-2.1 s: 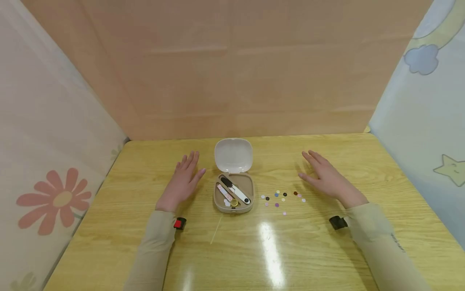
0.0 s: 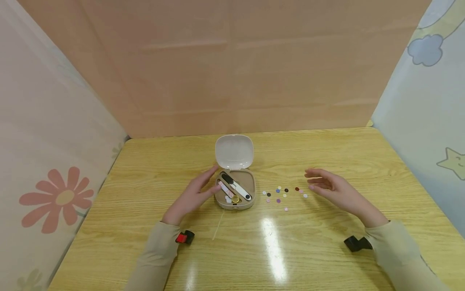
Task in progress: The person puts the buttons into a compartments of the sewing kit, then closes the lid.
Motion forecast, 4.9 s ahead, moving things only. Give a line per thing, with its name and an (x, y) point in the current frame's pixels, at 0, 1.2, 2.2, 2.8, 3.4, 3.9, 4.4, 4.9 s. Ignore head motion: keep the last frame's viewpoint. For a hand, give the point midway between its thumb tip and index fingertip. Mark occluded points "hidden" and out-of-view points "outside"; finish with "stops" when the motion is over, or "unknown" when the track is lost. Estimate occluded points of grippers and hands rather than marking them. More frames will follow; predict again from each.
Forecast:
pale lavender-white button: (305, 196) (305, 196) (305, 196) (304, 195) (302, 193) (297, 189) (292, 185) (280, 180)
left hand: (222, 177) (230, 188) stops
right hand: (313, 180) (310, 193) (309, 192) (309, 193) (305, 191) (299, 186) (295, 180) (284, 175)

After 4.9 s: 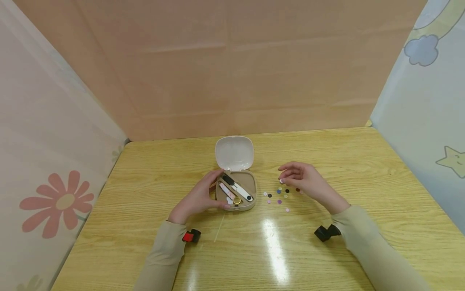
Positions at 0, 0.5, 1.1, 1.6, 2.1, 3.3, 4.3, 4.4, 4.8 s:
pale lavender-white button: (281, 181) (268, 179) (260, 179) (253, 181) (250, 181) (248, 186) stops
right hand: (285, 176) (271, 175) (264, 176) (256, 177) (254, 177) (253, 178) (261, 179) (263, 179) (274, 177)

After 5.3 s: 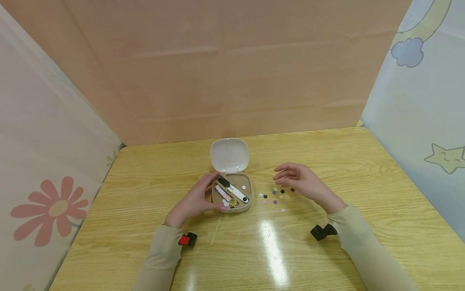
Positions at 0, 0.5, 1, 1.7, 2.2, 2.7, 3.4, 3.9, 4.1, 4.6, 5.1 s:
right hand: (282, 176) (293, 178) (300, 181) (302, 184) (303, 185) stops

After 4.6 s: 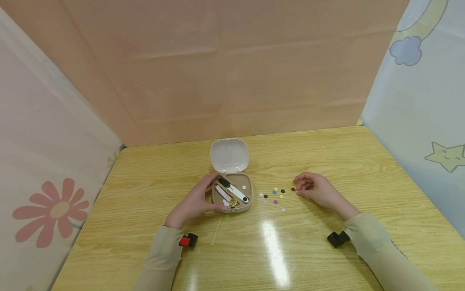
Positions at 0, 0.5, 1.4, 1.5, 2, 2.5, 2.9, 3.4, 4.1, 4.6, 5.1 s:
pink button: (297, 192) (297, 191) (294, 183) (293, 182) (280, 178) (269, 178) (261, 179) (253, 179) (246, 181) stops
right hand: (300, 189) (301, 188) (298, 178) (297, 177) (285, 172) (274, 172) (264, 173) (256, 173) (249, 178) stops

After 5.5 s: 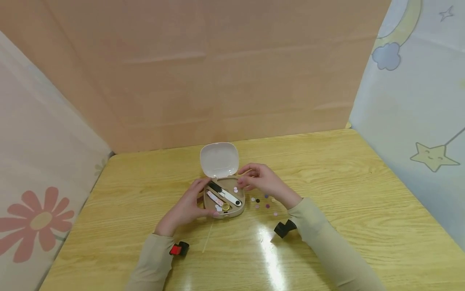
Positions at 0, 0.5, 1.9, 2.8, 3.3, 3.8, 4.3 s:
right hand: (243, 177) (259, 176) (292, 187) (291, 191) stops

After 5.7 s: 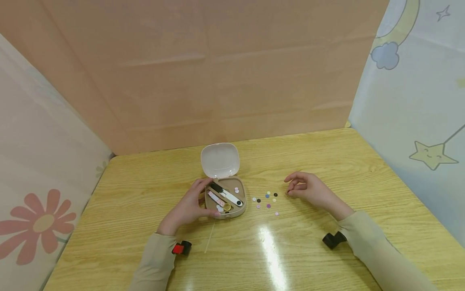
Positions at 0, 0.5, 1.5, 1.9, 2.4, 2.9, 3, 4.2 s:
dark red button: (287, 192) (285, 191) (267, 191) (259, 187) (251, 183) (242, 181) (241, 181) (236, 185)
right hand: (292, 190) (290, 187) (272, 186) (262, 183) (254, 178) (246, 177) (245, 177) (242, 178)

